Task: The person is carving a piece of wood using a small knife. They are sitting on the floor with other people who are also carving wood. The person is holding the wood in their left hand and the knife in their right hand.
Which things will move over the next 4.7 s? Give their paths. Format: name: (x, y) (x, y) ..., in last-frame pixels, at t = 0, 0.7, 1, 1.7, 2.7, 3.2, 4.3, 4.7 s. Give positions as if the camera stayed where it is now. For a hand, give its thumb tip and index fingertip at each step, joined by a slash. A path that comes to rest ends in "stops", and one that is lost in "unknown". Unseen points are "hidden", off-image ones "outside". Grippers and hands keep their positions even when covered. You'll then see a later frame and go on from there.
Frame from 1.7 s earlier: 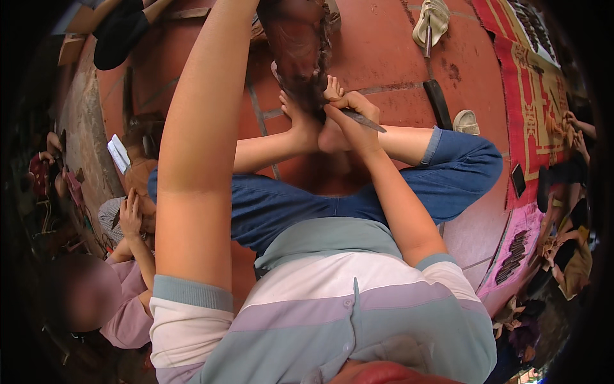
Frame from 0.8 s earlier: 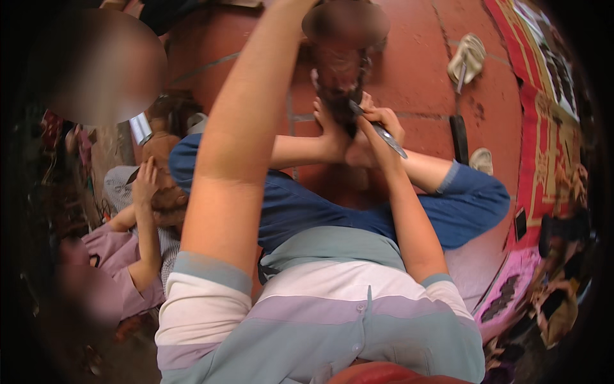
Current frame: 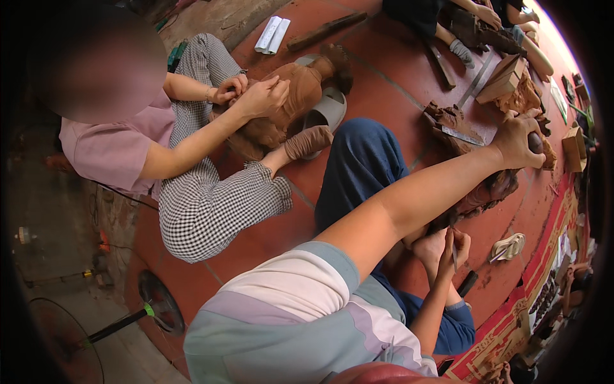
small metal carving knife: (454, 250) (442, 261) (446, 250) (452, 249) (444, 255) (448, 250) stops
dark reddish wooden statue: (489, 184) (491, 190) (492, 193) (491, 195) (487, 201) stops
left hand: (540, 161)/(536, 139) (551, 179)/(546, 158) (544, 155)/(542, 143) (546, 151)/(544, 141) (549, 158)/(547, 150) stops
right hand: (451, 230)/(452, 235) (441, 239)/(441, 242) (446, 233)/(448, 234) (449, 229)/(451, 230) (444, 232)/(446, 234) stops

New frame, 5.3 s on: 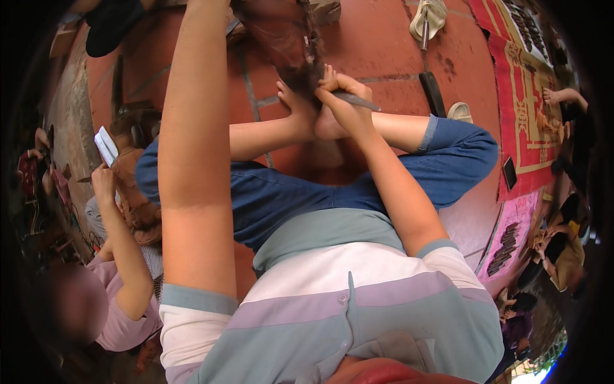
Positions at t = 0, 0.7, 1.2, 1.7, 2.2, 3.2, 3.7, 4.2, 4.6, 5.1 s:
small metal carving knife: (351, 99) (349, 99) (350, 95) (351, 96) (352, 107) (356, 88) (364, 110) (354, 101) (364, 114) (356, 97)
right hand: (321, 89)/(323, 87) (323, 91)/(326, 89) (321, 91)/(325, 88) (321, 90)/(323, 86) (321, 94)/(324, 92) (326, 82)/(329, 84) (331, 94)/(335, 95) (328, 92)/(332, 94) (328, 98)/(333, 98) (332, 89)/(335, 90)

